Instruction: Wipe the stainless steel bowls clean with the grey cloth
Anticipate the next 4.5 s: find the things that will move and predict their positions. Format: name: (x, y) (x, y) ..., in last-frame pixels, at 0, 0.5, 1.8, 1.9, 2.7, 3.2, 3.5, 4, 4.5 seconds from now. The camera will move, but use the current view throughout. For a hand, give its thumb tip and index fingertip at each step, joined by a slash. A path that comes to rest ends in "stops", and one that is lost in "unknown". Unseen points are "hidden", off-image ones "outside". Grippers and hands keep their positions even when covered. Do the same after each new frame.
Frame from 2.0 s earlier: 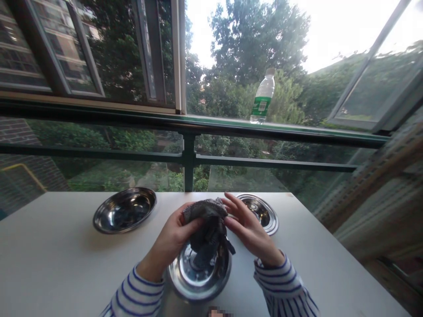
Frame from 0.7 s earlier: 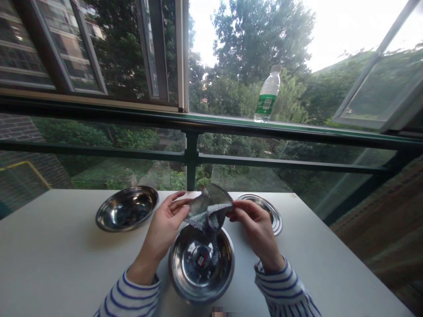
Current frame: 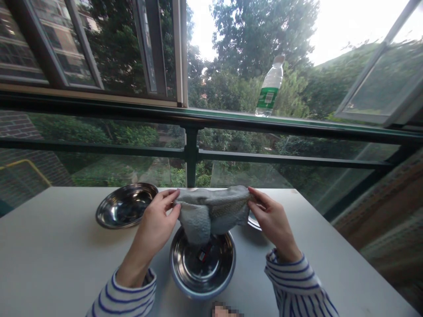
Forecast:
grey cloth: (213, 212) (211, 215) (210, 213) (209, 225) (224, 227) (204, 253) (203, 250) (184, 277) (177, 274)
stainless steel bowl with a sticker: (203, 259) (203, 259) (203, 259) (203, 259) (203, 259) (203, 255) (206, 252) (199, 253) (197, 250)
left hand: (183, 203)/(184, 191) (180, 194)/(179, 198) (199, 221)/(200, 195) (195, 218)/(200, 205) (179, 221)/(180, 218) (180, 263)/(184, 252) (183, 265)/(181, 249) (174, 270)/(177, 251) (170, 270)/(174, 252)
right hand: (248, 201)/(245, 188) (252, 197)/(251, 200) (230, 214)/(225, 204) (232, 220)/(228, 218) (231, 230)/(223, 214) (216, 266)/(207, 252) (205, 265)/(199, 252) (197, 297)/(182, 282) (174, 296)/(166, 272)

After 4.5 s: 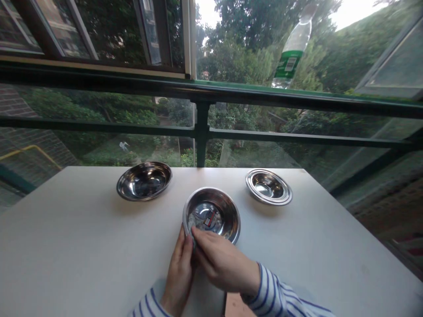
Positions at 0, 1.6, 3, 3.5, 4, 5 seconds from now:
grey cloth: (195, 238) (194, 228) (230, 213) (240, 240) (206, 214) (239, 232)
stainless steel bowl with a sticker: (211, 219) hidden (219, 230) (216, 226) (220, 233) (223, 228)
right hand: (195, 254)/(186, 236) (201, 258)/(185, 233) (229, 205)/(230, 202) (251, 244)/(243, 233) (212, 230)/(206, 225) (237, 235)/(238, 237)

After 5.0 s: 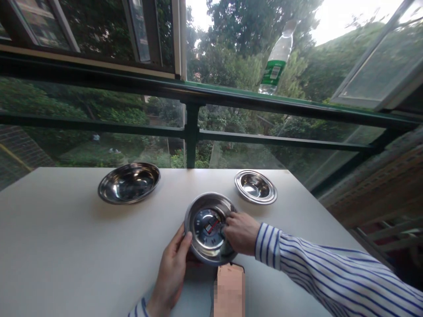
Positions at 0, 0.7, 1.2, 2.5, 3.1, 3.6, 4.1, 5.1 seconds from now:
grey cloth: (228, 232) (196, 249) (190, 229) (219, 235) (209, 247) (205, 201) (199, 211) (183, 240)
left hand: (195, 232)/(191, 219) (184, 230)/(196, 224) (181, 234)/(202, 230) (189, 236)/(185, 222) (186, 235)/(184, 223) (189, 237)/(188, 226) (189, 235)/(190, 224) (175, 229)/(193, 223)
right hand: (226, 236)/(227, 238) (195, 237)/(185, 229) (192, 230)/(185, 216) (222, 249)/(217, 252) (216, 257)/(209, 256) (207, 215)/(203, 218) unknown

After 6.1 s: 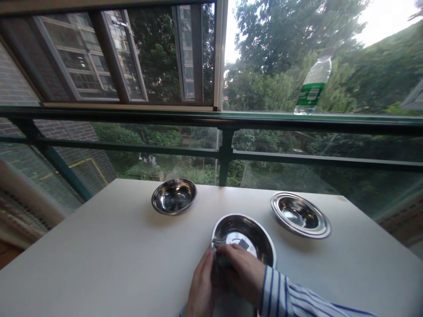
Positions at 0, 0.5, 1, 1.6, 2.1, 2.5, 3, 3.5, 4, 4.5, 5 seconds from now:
grey cloth: (222, 258) (218, 244) (243, 214) (219, 253) (237, 273) (240, 217) (231, 211) (259, 265) (215, 246) (223, 242) (263, 243)
right hand: (231, 273)/(215, 255) (226, 265)/(210, 245) (244, 226)/(233, 216) (227, 264)/(212, 261) (239, 274)/(230, 273) (236, 232)/(234, 234) (229, 228)/(225, 226) (268, 281)/(260, 277) (216, 247)/(208, 242) (223, 239)/(215, 234) (262, 241)/(249, 238)

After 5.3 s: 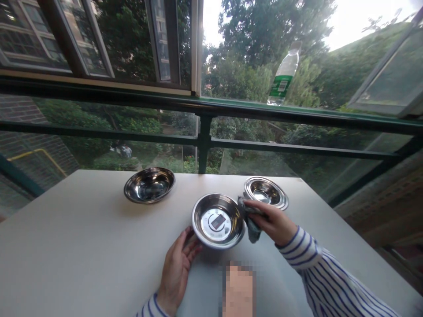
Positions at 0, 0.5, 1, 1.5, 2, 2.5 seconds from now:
grey cloth: (250, 218) (267, 231) (262, 243) (267, 248) stops
stainless steel bowl with a sticker: (219, 222) (218, 223) (218, 223) (218, 223) (213, 216) (218, 203)
left hand: (189, 232)/(194, 227) (197, 237)/(200, 235) (195, 231)/(199, 227) (194, 228)/(200, 227) (187, 221)/(190, 210) (193, 200)/(200, 199)
right hand: (250, 215)/(242, 205) (272, 225)/(265, 218) (270, 241)/(266, 235) (249, 214)/(242, 211) (242, 214)/(237, 212) (245, 211)/(241, 213)

